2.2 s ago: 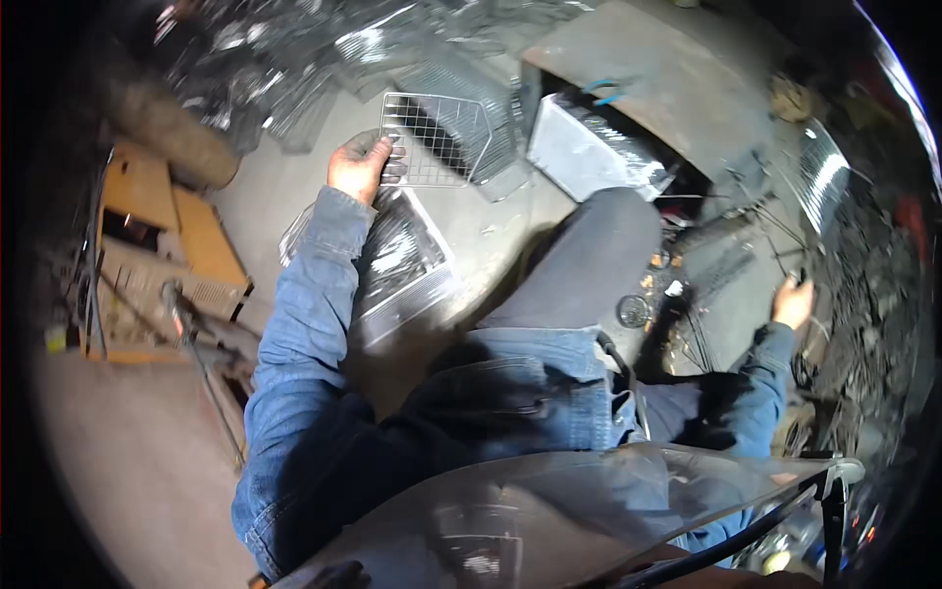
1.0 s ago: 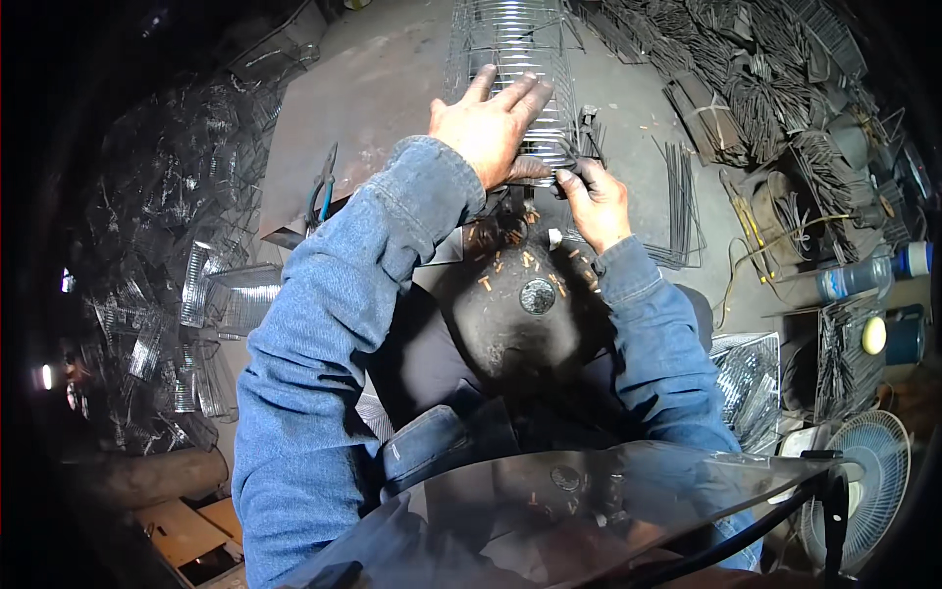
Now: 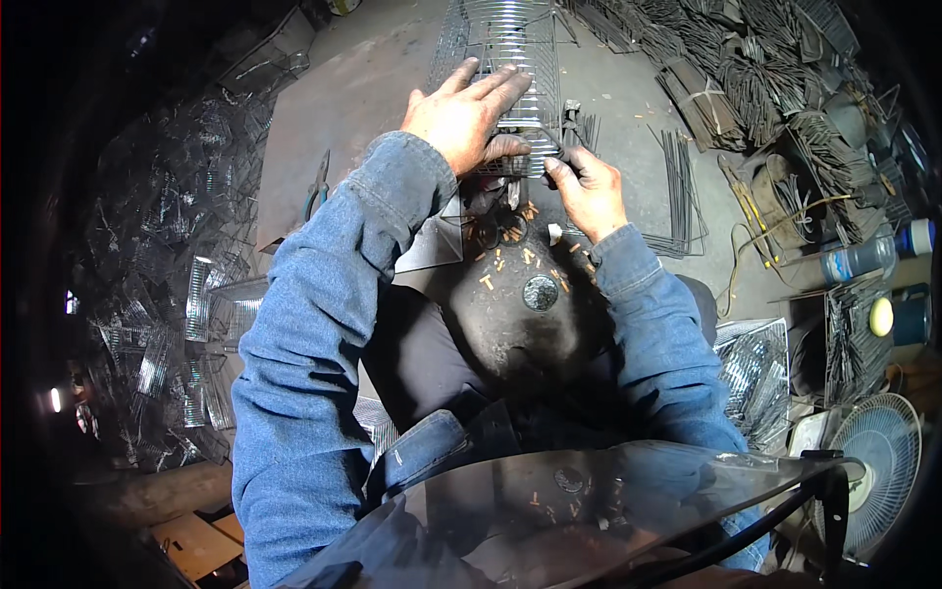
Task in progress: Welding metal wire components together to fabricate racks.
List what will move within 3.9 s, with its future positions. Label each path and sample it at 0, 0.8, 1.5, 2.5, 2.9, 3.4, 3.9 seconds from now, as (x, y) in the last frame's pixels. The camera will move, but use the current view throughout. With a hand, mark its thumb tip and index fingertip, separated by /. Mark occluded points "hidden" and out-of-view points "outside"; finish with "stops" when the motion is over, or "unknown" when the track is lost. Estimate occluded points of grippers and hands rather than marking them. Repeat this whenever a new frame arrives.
welding torch: hidden hidden hidden (664, 264) (662, 259) (659, 257) (674, 246)
right hand: (552, 167)/(559, 164) (553, 204)/(564, 196) (534, 373)/(534, 369) (665, 317)/(651, 282) (659, 313)/(648, 286) (655, 315)/(643, 277) (656, 310)/(651, 272)

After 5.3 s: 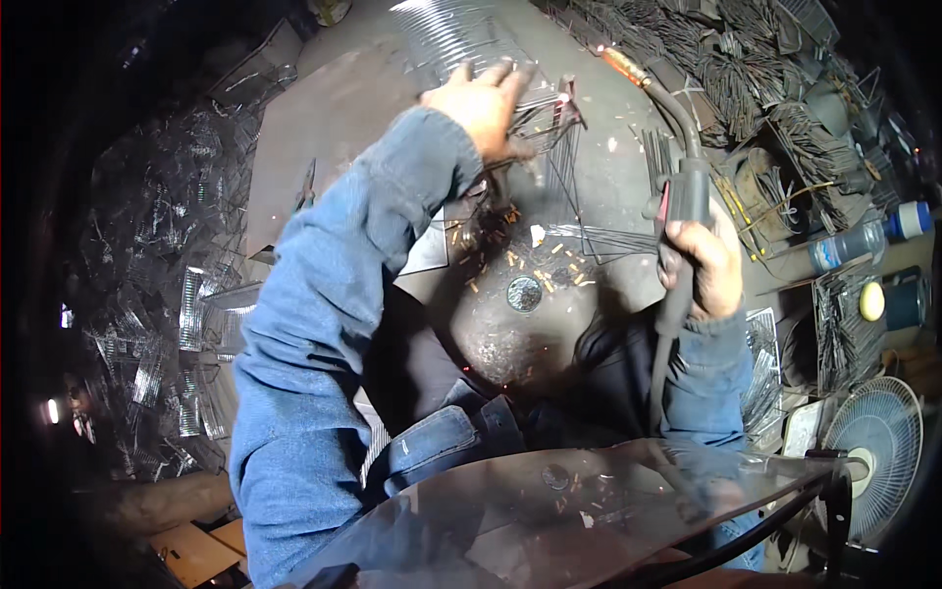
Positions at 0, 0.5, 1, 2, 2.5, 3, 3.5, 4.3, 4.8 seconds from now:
small wire grid end panel: hidden (572, 82) (570, 80) (566, 90) (567, 100) (564, 97) (578, 77) hidden hidden
welding torch: (692, 180) (657, 155) (645, 167) (666, 189) (547, 174) (555, 170) (619, 203) (632, 182) (619, 187)
left hand: (520, 147)/(523, 67) (558, 87)/(590, 42) (565, 82)/(583, 43) (549, 95)/(576, 47) (526, 125)/(570, 59) (522, 119)/(563, 60) (564, 86)/(563, 40) (541, 54)/(557, 25) (559, 81)/(561, 34)
right hand: (677, 231)/(666, 202) (639, 186)/(635, 167) (630, 201)/(628, 180) (655, 218)/(655, 192) (565, 143)/(546, 145) (564, 154)/(552, 159) (620, 220)/(608, 210) (625, 205)/(618, 198) (604, 202)/(616, 197)

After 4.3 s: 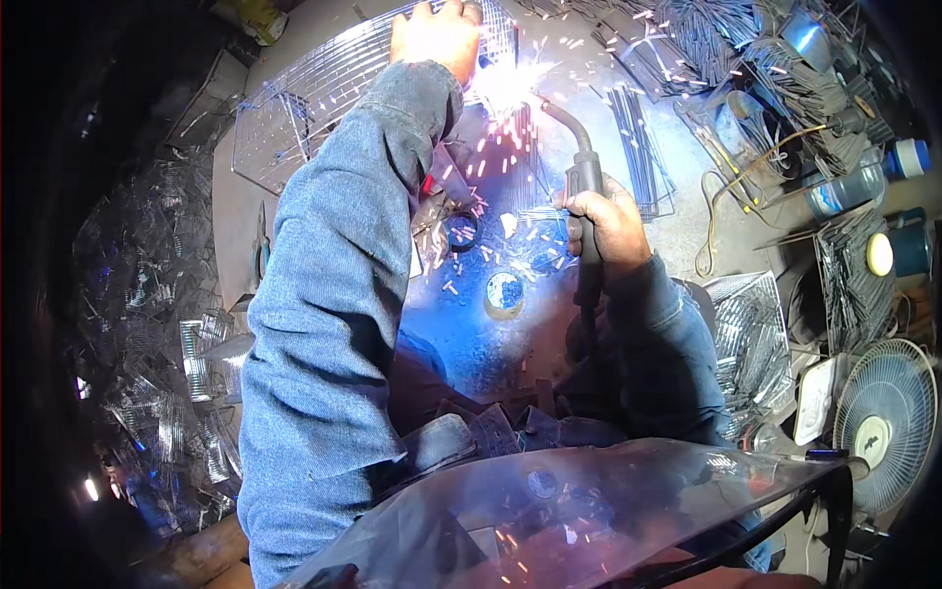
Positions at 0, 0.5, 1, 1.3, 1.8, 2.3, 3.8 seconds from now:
long curved wire rack: (371, 88) (374, 84) (441, 38) (376, 69) (400, 65) (338, 108) (345, 122)
welding torch: (587, 169) (576, 174) (548, 317) (528, 397) stops
small wire grid end panel: hidden hidden hidden hidden (759, 341) (773, 241) (420, 175)
left hand: (459, 38)/(470, 1) (486, 64)/(477, 10) (444, 23)/(393, 15) (329, 66)/(318, 58) (394, 66)/(364, 43) (499, 203)/(492, 169) (437, 178)/(393, 95)
right hand: (581, 200)/(573, 191) (559, 197)/(574, 187) (557, 339)/(569, 313) (701, 374)/(708, 369) (740, 361)/(754, 368) (791, 316)/(774, 302) (454, 176)/(476, 177)

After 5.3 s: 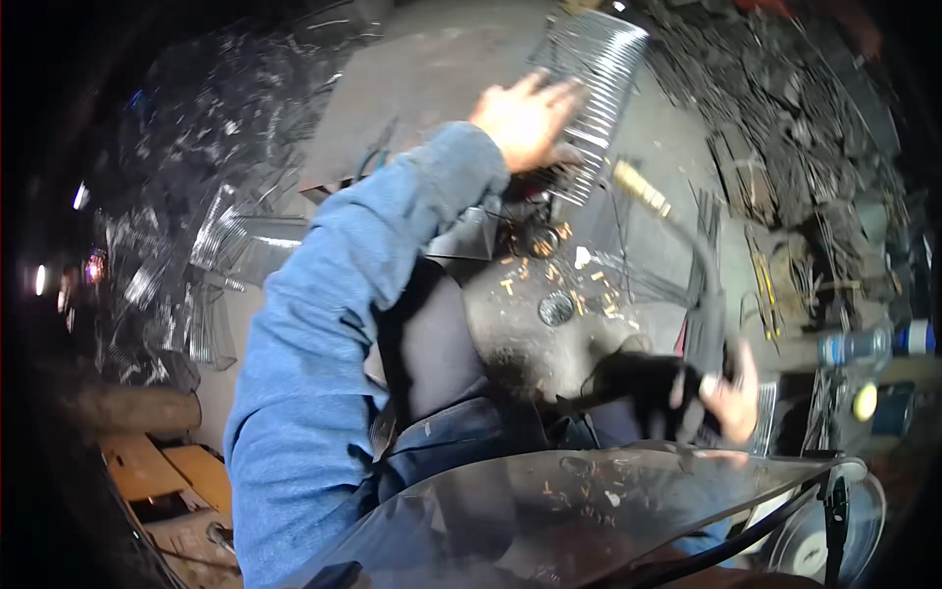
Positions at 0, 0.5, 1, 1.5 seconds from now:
welding torch: (709, 312) (692, 281) stops
left hand: (573, 158)/(586, 91) (559, 160)/(574, 93) (556, 155)/(568, 94) (551, 154)/(568, 95)
right hand: (703, 388)/(700, 325) (680, 329)/(676, 290) (676, 329)/(672, 287) (673, 326)/(670, 276)

